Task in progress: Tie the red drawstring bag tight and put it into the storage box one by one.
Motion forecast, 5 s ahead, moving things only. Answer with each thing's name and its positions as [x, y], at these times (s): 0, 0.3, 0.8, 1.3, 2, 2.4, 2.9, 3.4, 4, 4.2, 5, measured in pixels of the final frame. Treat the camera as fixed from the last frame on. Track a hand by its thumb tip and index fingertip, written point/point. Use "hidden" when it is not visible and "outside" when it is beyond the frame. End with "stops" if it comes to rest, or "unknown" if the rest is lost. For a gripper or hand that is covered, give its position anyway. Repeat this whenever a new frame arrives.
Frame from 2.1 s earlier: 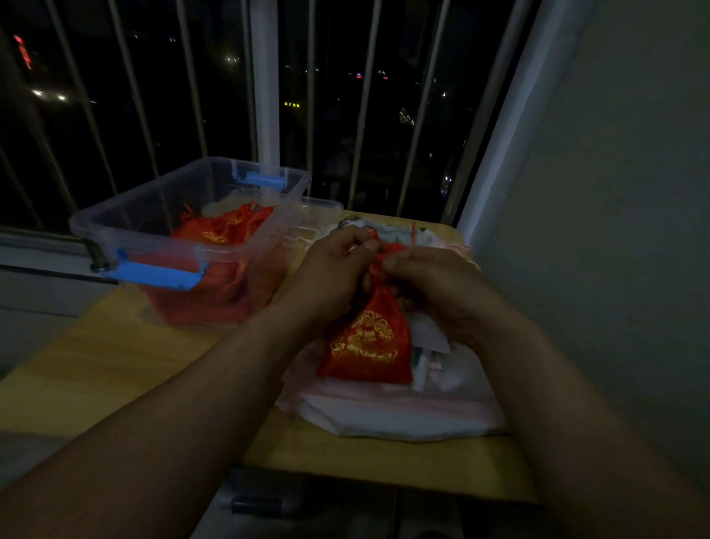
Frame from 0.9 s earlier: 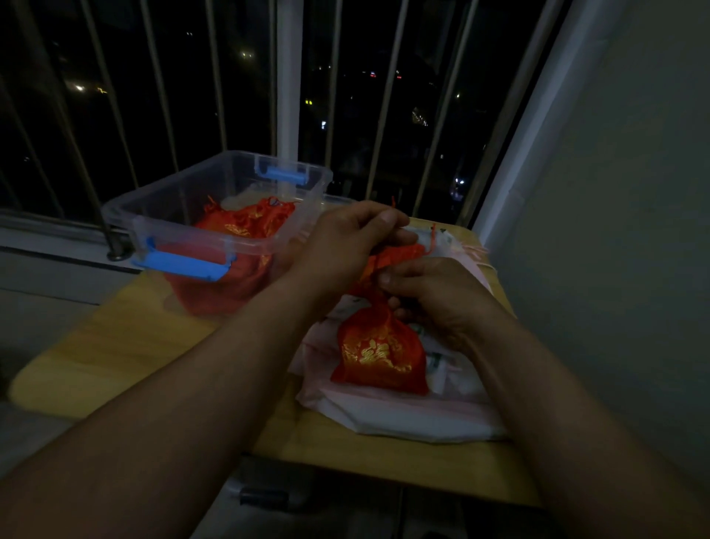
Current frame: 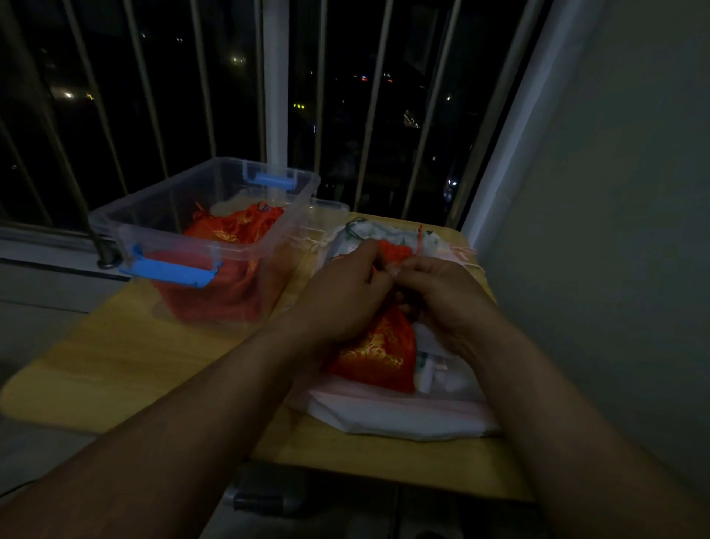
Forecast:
red satin drawstring pouch with gold emblem: [377, 348] [376, 345] [372, 345] [373, 346] [373, 343] [371, 342] [370, 343] [372, 339] [378, 321] [378, 324] [386, 226]
left hand: [391, 266]/[387, 272] [382, 266]/[375, 272] [377, 277]/[374, 289] [386, 287]/[384, 282] [386, 277]/[394, 275] [377, 283]/[378, 286] [374, 286]/[385, 287] [379, 282]/[368, 286] [366, 273]/[360, 279] [370, 264]/[366, 279] [324, 246]/[338, 266]
right hand: [388, 273]/[386, 278] [390, 275]/[388, 280] [388, 277]/[388, 281] [396, 278]/[391, 278] [384, 273]/[376, 274] [382, 275]/[374, 274] [384, 271]/[370, 265] [386, 268]/[380, 268] [403, 264]/[398, 264] [403, 259]/[398, 263] [396, 227]/[391, 232]

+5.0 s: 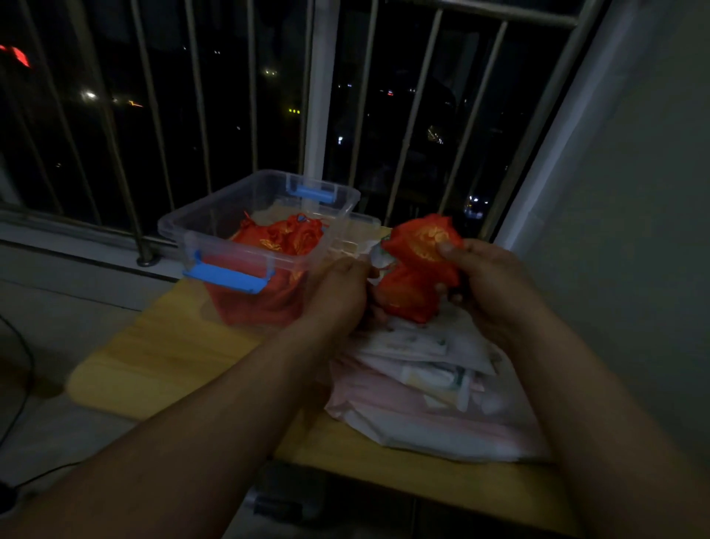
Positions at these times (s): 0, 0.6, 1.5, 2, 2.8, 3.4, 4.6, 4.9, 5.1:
red satin drawstring pouch with gold emblem: [424, 244] [283, 211] stops
red satin drawstring pouch with gold emblem: [406, 295] [406, 295] [416, 293] [430, 269] [432, 317] [427, 309] [455, 334] [448, 329] [444, 329]
left hand: [365, 261]/[378, 281] [381, 260]/[378, 277] [395, 308]/[396, 302] [400, 274]/[399, 276] [403, 258]/[417, 272] [389, 255]/[403, 263] [446, 278]/[463, 289] [434, 268]/[441, 287] [428, 262]/[439, 275]
right hand: [439, 247]/[434, 251] [374, 189]/[372, 203] [440, 284]/[435, 298] [438, 260]/[433, 270] [441, 272]/[431, 276] [473, 263]/[454, 266] [461, 224]/[438, 245] [454, 241]/[439, 270] [427, 289]/[421, 297]

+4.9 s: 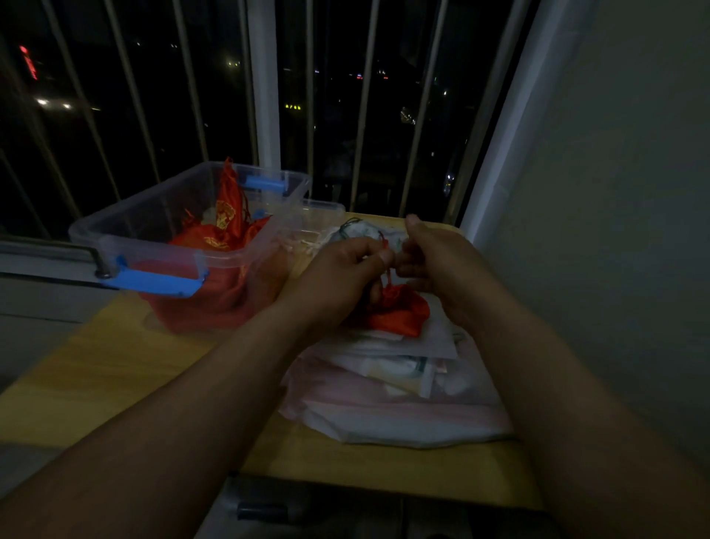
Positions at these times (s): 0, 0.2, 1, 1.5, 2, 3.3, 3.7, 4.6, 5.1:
red satin drawstring pouch with gold emblem: [394, 312] [391, 313] [376, 315] [371, 321] [379, 314] [378, 313] [382, 315] [383, 319] [386, 304]
left hand: [385, 249]/[396, 268] [378, 243]/[392, 255] [337, 208]/[359, 213] [375, 214]/[392, 222] [375, 261]/[376, 277] [376, 277]/[376, 281] [378, 285]/[374, 285] [373, 281]/[375, 287] [368, 277]/[366, 286]
right hand: [405, 218]/[394, 251] [382, 272]/[376, 281] [370, 277]/[367, 277] [357, 281]/[354, 288] [384, 262]/[377, 269] [383, 270]/[379, 270] [385, 272]/[379, 274] [374, 270]/[368, 269] [394, 253]/[390, 256]

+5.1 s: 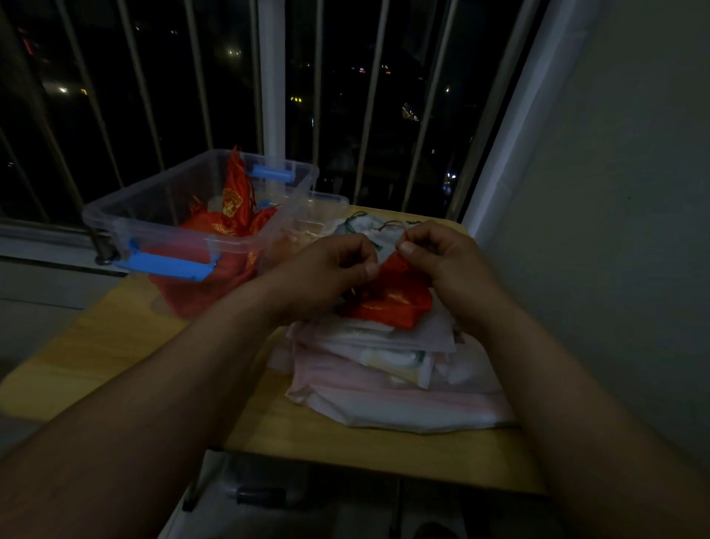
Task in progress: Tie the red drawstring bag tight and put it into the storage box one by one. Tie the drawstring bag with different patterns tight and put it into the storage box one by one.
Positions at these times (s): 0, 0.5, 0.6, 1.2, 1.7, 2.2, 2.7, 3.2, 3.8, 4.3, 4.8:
red satin drawstring pouch with gold emblem: [390, 296] [388, 290] [384, 286] [366, 244] [287, 143] [254, 196] stops
frosted cactus-print drawstring bag: [377, 232] [377, 232] [377, 232] [377, 232] [377, 232] [377, 232] [374, 265] [382, 270] [385, 268] [414, 318] [415, 307]
left hand: [375, 267]/[372, 276] [384, 267]/[390, 267] [377, 254]/[382, 260] [322, 216]/[343, 238] [321, 238]/[335, 243] [328, 244]/[334, 242] [352, 272]/[330, 258] [344, 275]/[329, 264] [358, 270]/[337, 263] [353, 275]/[362, 274] [341, 263]/[358, 259]
right hand: [401, 244]/[397, 247] [407, 233]/[398, 239] [410, 227]/[396, 238] [375, 247]/[368, 249] [301, 132]/[297, 137] [397, 220]/[391, 225] [418, 257]/[429, 284] [422, 266]/[428, 280] [413, 265]/[409, 268] [420, 262]/[413, 270] [431, 273]/[414, 268]

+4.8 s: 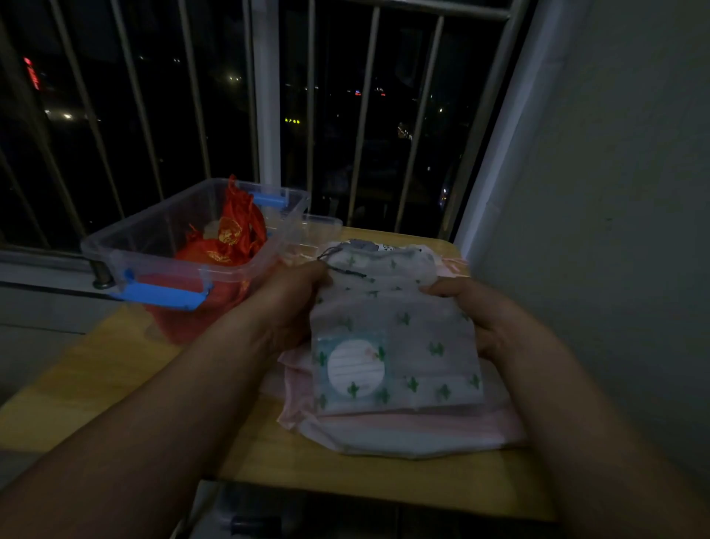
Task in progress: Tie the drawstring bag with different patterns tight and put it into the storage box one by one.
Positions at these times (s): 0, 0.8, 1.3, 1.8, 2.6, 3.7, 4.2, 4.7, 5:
frosted cactus-print drawstring bag: [394, 336] [401, 347] [402, 354] [406, 342] [399, 347] [436, 409] [388, 422] [396, 414] [388, 434]
left hand: [332, 287]/[348, 283] [348, 245]/[357, 272] [357, 259]/[370, 274] [339, 259]/[334, 278] [342, 246]/[357, 252] [401, 289]/[398, 312] [388, 272]/[384, 288] [350, 248]/[362, 264] [347, 228]/[364, 234]
right hand: [419, 295]/[404, 290] [416, 265]/[403, 271] [429, 269]/[414, 275] [434, 250]/[412, 258] [465, 242]/[461, 262] [413, 244]/[392, 255] [388, 297]/[387, 304] [384, 284]/[372, 293] [362, 311]/[360, 317]

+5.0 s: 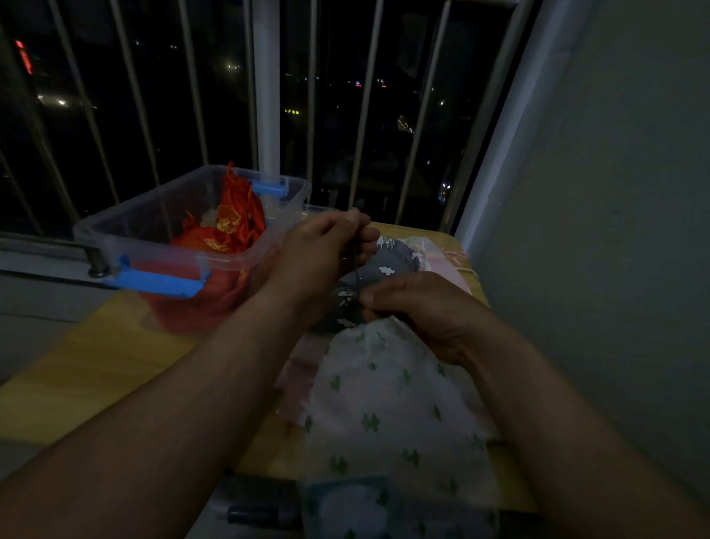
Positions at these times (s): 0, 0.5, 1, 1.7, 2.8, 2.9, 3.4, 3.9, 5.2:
frosted cactus-print drawstring bag: [394, 428] [378, 410] [381, 416] [380, 416] [405, 409] [407, 407] [409, 396] [407, 398] [274, 144]
left hand: [350, 217]/[367, 223] [385, 251]/[388, 251] [387, 278]/[373, 296] [390, 295]/[385, 294] [387, 278]/[383, 293] [387, 272]/[381, 293] [373, 279]/[370, 289] [355, 283]/[353, 283] [340, 277]/[336, 278]
right hand: [364, 302]/[363, 308] [391, 277]/[387, 285] [391, 290]/[389, 295] [390, 288]/[390, 290] [392, 267]/[390, 275] [395, 266]/[391, 274] [400, 263]/[396, 271] [395, 272]/[394, 282] [304, 115]/[290, 116]

